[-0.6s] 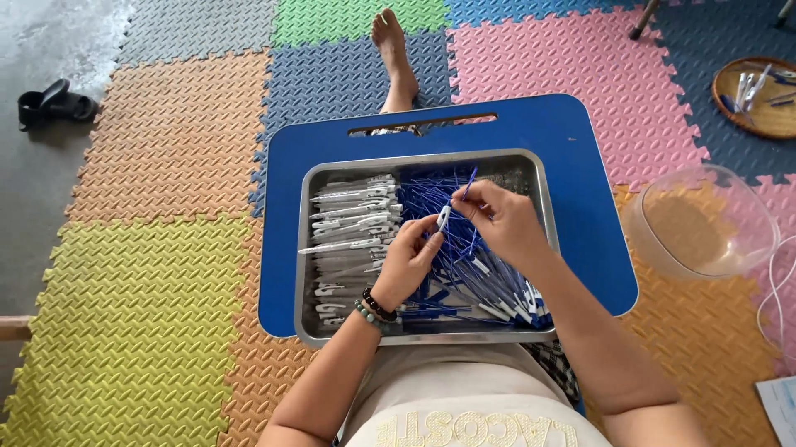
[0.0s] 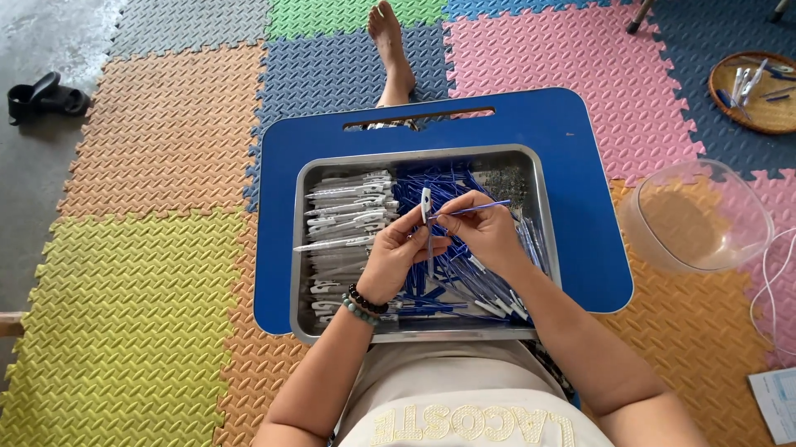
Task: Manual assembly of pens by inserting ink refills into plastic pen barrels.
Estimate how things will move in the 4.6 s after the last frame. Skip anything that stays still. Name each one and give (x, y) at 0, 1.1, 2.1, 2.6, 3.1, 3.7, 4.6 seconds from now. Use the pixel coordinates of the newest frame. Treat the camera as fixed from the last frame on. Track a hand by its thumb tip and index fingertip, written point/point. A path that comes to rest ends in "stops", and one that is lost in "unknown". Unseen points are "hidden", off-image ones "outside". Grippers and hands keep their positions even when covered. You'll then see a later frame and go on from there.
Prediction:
clear pen barrel with white clip: (428, 228) (433, 232) (443, 265) (436, 267) (433, 278) (433, 265) hidden
thin blue ink refill: (474, 209) (500, 194) (491, 203) (501, 194) (546, 187) (455, 200) (536, 162)
left hand: (424, 228)/(426, 202) (429, 232)/(432, 207) (441, 260)/(453, 238) (435, 261)/(451, 240) (432, 271)/(450, 227) (433, 258)/(440, 214) (340, 242)/(353, 222)
right hand: (441, 216)/(447, 212) (460, 205)/(465, 184) (453, 203)/(457, 214) (475, 187)/(463, 185) (518, 162)/(516, 143) (455, 201)/(447, 201) (537, 160)/(528, 161)

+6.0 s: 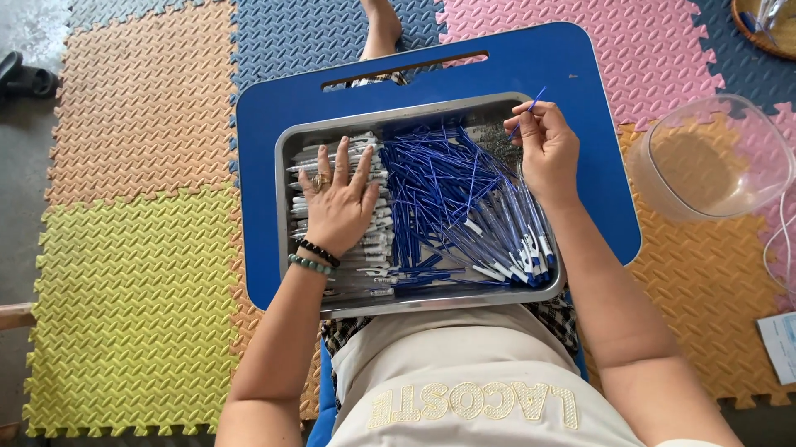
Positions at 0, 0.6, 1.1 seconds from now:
left hand: (378, 183)/(371, 149) (379, 193)/(367, 156) (468, 265)/(467, 264)

